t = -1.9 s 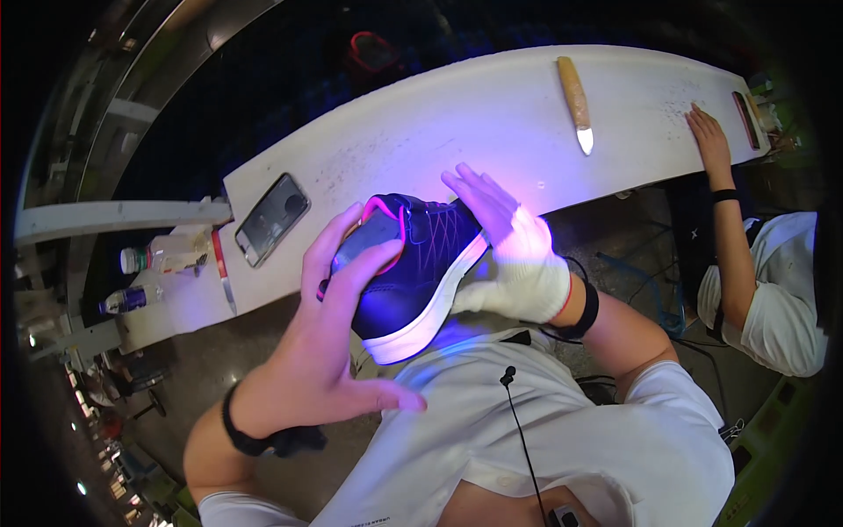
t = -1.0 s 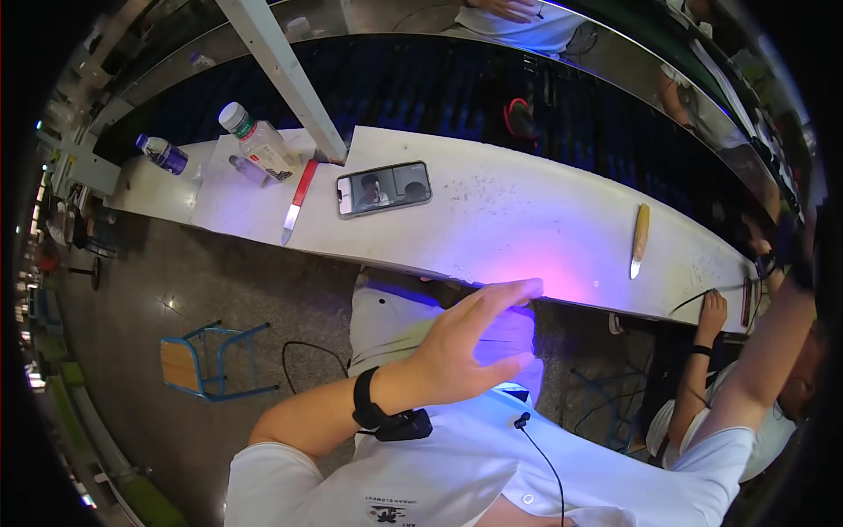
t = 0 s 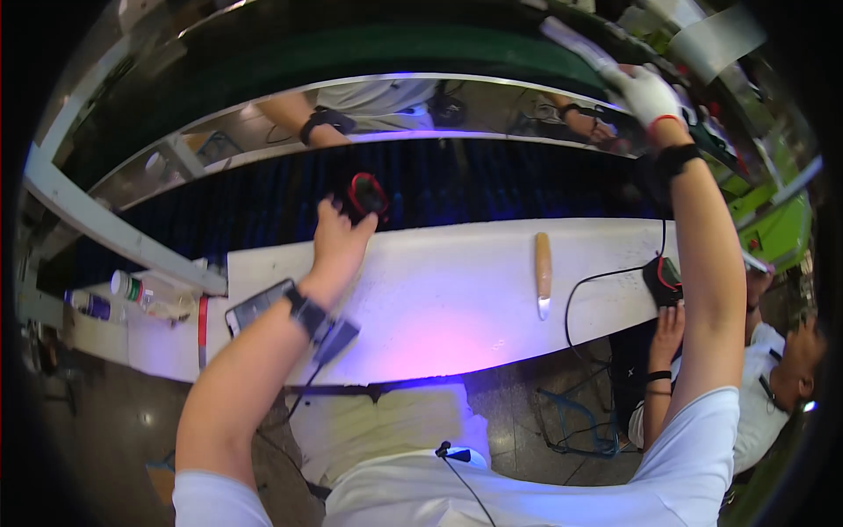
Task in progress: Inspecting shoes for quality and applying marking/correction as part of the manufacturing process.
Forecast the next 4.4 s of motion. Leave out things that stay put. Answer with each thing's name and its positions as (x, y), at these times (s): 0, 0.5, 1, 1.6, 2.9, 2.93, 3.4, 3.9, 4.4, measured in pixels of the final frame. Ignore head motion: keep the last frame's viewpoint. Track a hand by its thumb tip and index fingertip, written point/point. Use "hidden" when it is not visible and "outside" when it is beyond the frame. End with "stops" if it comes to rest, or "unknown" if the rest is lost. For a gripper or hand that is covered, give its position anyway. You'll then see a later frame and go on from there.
black shoe upper with pink laces: (365, 196) (385, 218) (388, 320) (404, 323) (376, 409) (375, 409) (357, 398) (334, 400) (314, 393)
white and black shoe sole: (586, 53) (594, 52) (581, 66) (515, 358) (393, 451) (391, 453) (365, 444) (335, 445) (328, 426)
left hand: (373, 219)/(338, 195) (396, 205)/(395, 209) (373, 353)/(362, 313) (428, 337)/(405, 305) (392, 471)/(356, 430) (393, 472)/(361, 425) (329, 454)/(320, 427) (350, 472)/(317, 424) (312, 444)/(283, 377)
right hand: (602, 61)/(618, 60) (615, 61)/(623, 65) (630, 104)/(627, 82) (550, 354)/(555, 325) (389, 462)/(420, 435) (388, 462)/(418, 436) (374, 447)/(392, 424) (367, 428)/(364, 415) (348, 406)/(353, 400)

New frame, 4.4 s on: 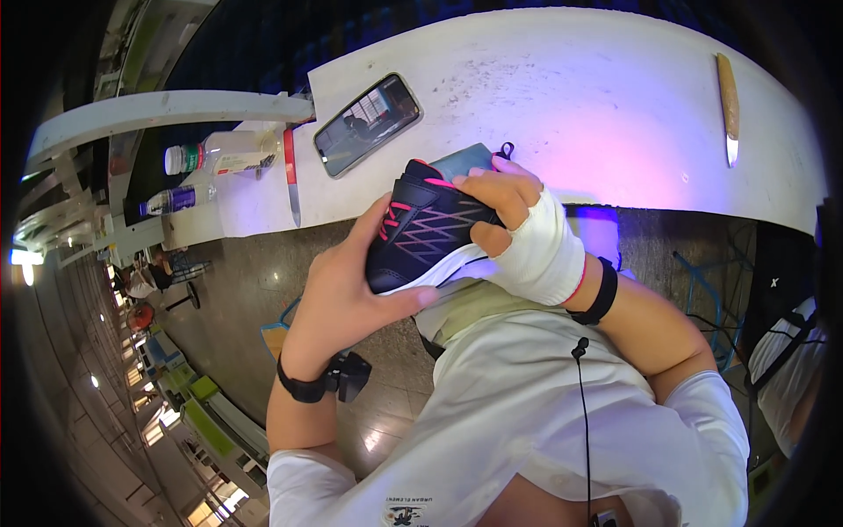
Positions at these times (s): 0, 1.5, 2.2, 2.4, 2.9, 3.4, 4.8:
black shoe upper with pink laces: (432, 221) (571, 223) (626, 186) (625, 180) (508, 123) (470, 136) (489, 210)
white and black shoe sole: (450, 269) (592, 309) (648, 229) (643, 225) (582, 98) (515, 92) (521, 252)
left hand: (426, 297)/(390, 203) (594, 304)/(563, 281) (615, 239)/(628, 195) (603, 233)/(611, 188) (531, 196)/(510, 55) (529, 187)/(450, 124) (477, 273)/(446, 211)
right hand: (480, 240)/(489, 232) (578, 363)/(622, 280) (651, 249)/(673, 197) (661, 238)/(678, 194) (548, 137)/(532, 46) (509, 29)/(476, 40) (536, 248)/(547, 160)

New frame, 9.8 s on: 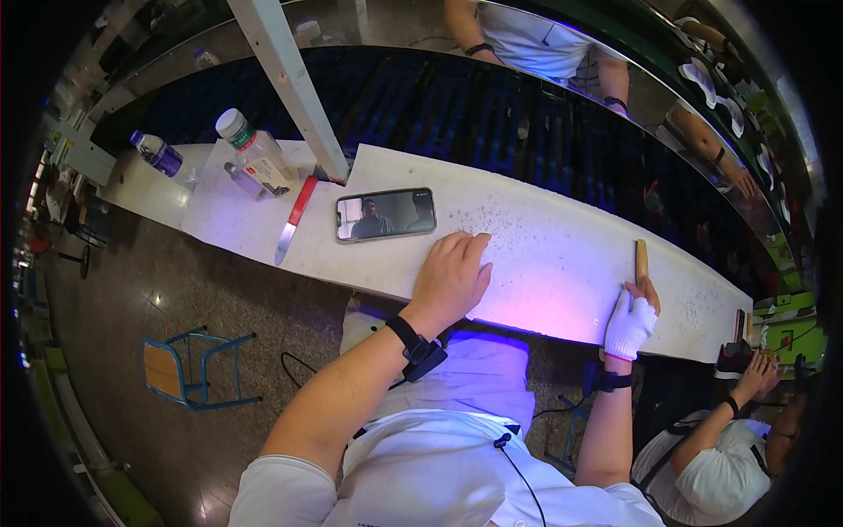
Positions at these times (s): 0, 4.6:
left hand: (487, 267)/(487, 242) (86, 344)/(73, 317)

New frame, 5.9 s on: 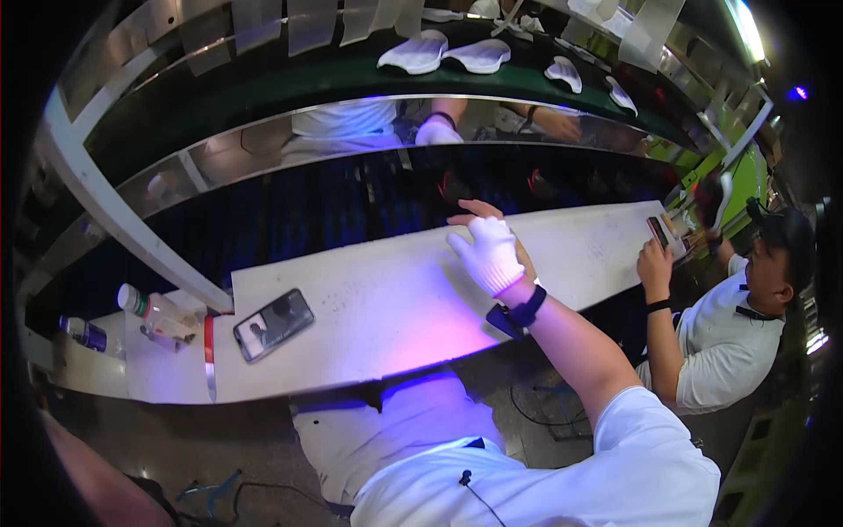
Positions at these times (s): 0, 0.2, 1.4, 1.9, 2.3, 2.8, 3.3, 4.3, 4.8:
black shoe upper with pink laces: (454, 188) (443, 209) (386, 309) (392, 328) (412, 329) (423, 339) (423, 361) (380, 374) (384, 371)
white and black shoe sole: (414, 54) (414, 54) (392, 49) (500, 308) (507, 322) (456, 365) (449, 398) (381, 421) (382, 416)
right hand: (455, 238)/(458, 222) (421, 196)/(437, 175) (383, 61)/(393, 52) (540, 283)/(545, 266) (551, 319)/(533, 310) (461, 380)/(471, 361) (447, 415)/(468, 386) (397, 417)/(399, 394) (393, 414)/(413, 382)

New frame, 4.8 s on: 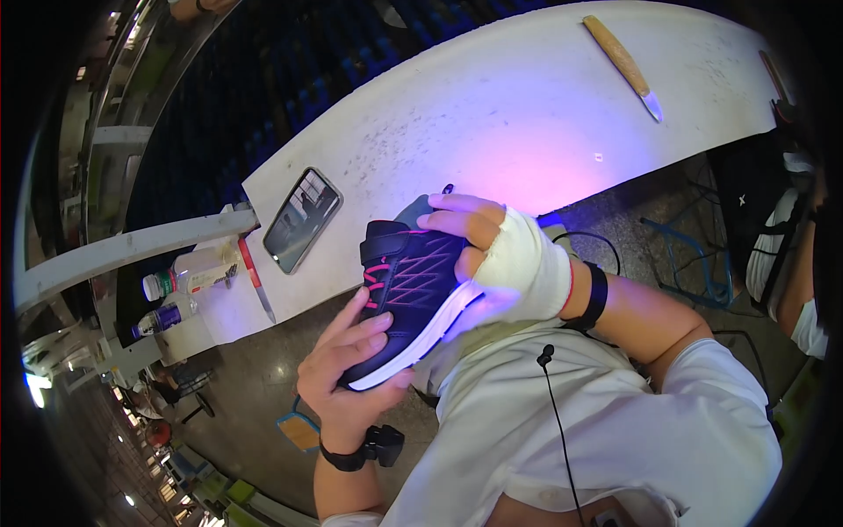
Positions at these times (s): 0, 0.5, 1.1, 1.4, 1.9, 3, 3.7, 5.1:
black shoe upper with pink laces: (408, 287) (410, 283) (518, 222) (522, 229) (550, 211) (430, 236) (398, 187) hidden
white and black shoe sole: (424, 337) (439, 315) (555, 281) (559, 306) (581, 268) (500, 209) hidden outside
left hand: (416, 367)/(383, 336) (431, 326)/(361, 273) (535, 291)/(516, 241) (565, 304)/(528, 291) (572, 273)/(535, 255) (485, 284)/(409, 166) (453, 209)/(390, 171) (491, 389)/(351, 332)
right hand: (450, 318)/(470, 273) (447, 291)/(436, 274) (578, 339)/(587, 220) (559, 360)/(566, 255) (611, 283)/(627, 229) (511, 214)/(472, 118) (365, 115)/(359, 123) unknown

